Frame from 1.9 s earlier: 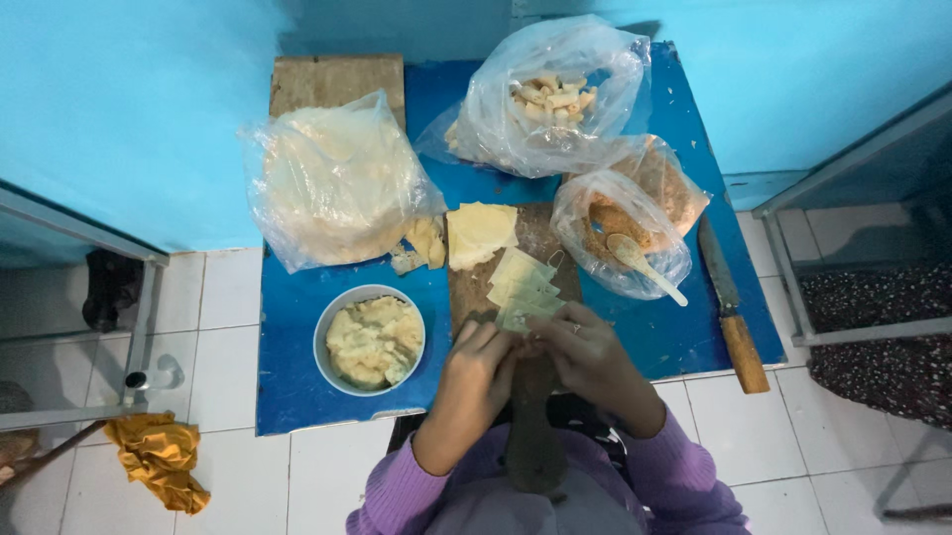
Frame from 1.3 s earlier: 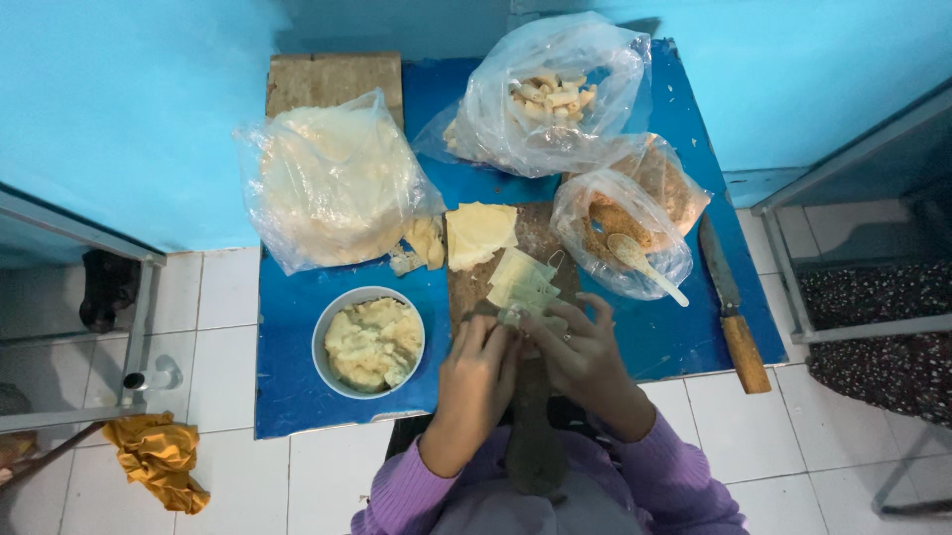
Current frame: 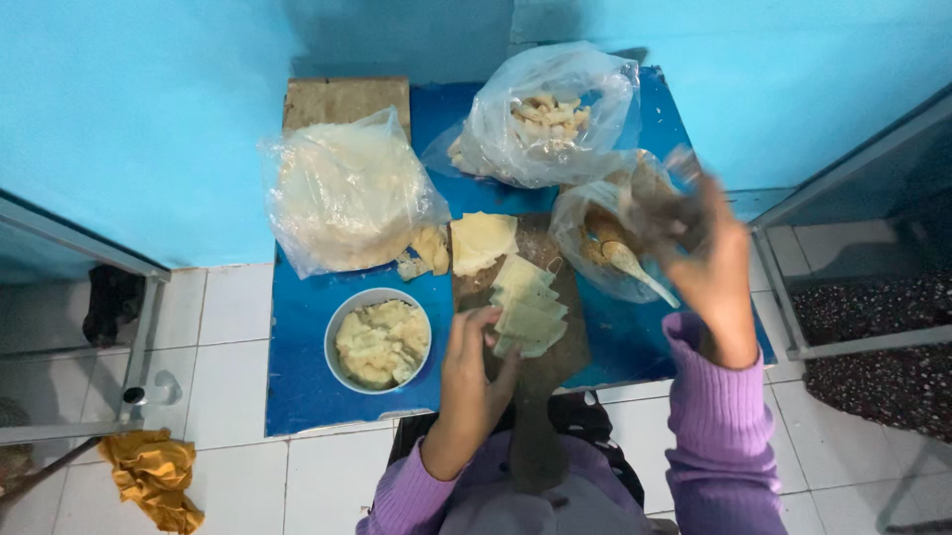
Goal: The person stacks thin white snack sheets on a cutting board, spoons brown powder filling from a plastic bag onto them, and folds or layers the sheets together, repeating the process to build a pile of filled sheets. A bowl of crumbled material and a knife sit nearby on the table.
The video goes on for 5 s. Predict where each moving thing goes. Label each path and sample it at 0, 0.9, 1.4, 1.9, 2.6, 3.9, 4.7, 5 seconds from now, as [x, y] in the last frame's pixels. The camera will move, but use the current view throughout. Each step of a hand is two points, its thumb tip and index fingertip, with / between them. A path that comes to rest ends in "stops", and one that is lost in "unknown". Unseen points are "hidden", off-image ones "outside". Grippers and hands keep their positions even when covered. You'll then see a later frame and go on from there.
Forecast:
white plastic spoon: [634, 269] [642, 248] [627, 245] [623, 285] [550, 352] [624, 248] stops
left hand: [514, 351]/[498, 310] [508, 346]/[499, 345] [504, 352]/[498, 347] [499, 359]/[496, 341] [503, 354]/[496, 334] [522, 361]/[521, 345] [523, 365]/[522, 345] [525, 377]/[524, 348]
right hand: [638, 227]/[656, 179] [657, 251]/[674, 237] [646, 247]/[664, 230] [657, 289]/[678, 271] [588, 380]/[593, 374] [549, 344]/[574, 303] [545, 371]/[555, 330] [539, 357]/[543, 323]

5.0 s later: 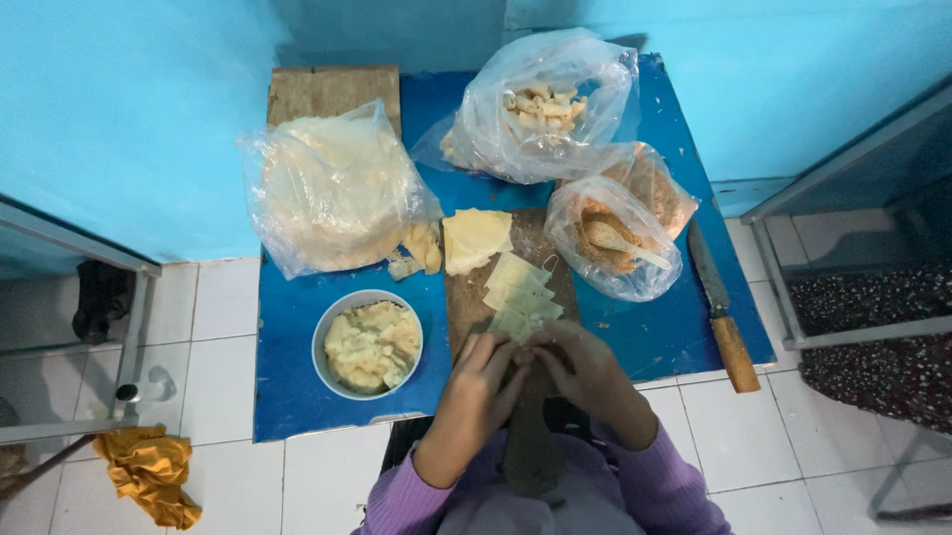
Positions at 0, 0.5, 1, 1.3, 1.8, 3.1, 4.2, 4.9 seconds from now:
thin white snack sheet: [525, 343] [524, 340] [520, 341] [517, 336] [516, 322] [506, 302] [611, 128] [665, 162]
left hand: [521, 376]/[519, 346] [521, 375]/[519, 345] [510, 357]/[514, 344] [508, 356]/[514, 340] [503, 351]/[511, 335] [493, 324]/[490, 297] [506, 333]/[494, 302] [509, 331]/[489, 296]
right hand: [535, 354]/[539, 321] [535, 346]/[536, 325] [537, 350]/[540, 323] [532, 352]/[531, 331] [533, 337]/[532, 298] [524, 312]/[529, 289] [637, 227]/[674, 176] [778, 148]/[813, 107]

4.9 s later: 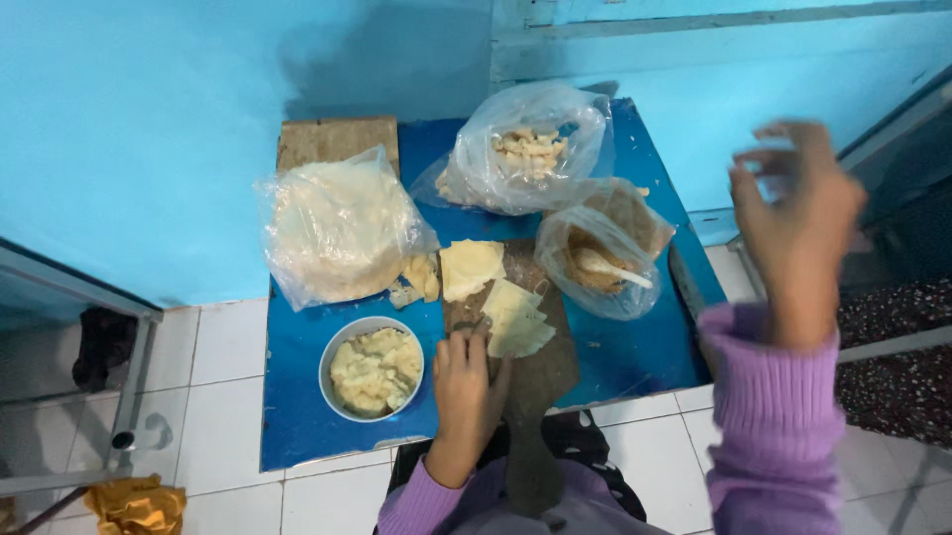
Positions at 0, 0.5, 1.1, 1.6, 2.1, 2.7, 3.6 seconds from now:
white plastic spoon: [610, 269] [610, 269] [610, 269] [607, 266] [606, 261] [614, 273] [534, 353]
thin white snack sheet: [643, 192] [640, 178] [600, 100] hidden hidden hidden hidden
left hand: [507, 357]/[486, 323] [507, 358]/[488, 325] [504, 357]/[487, 325] [506, 357]/[492, 345] [497, 346]/[492, 333] [492, 355]/[487, 335] [484, 349]/[476, 324]
right hand: [742, 175]/[767, 139] [631, 185]/[612, 148] [576, 137]/[581, 94] [625, 286]/[638, 260] [623, 268]/[636, 253] [653, 277]/[671, 270] [577, 380]/[583, 376]

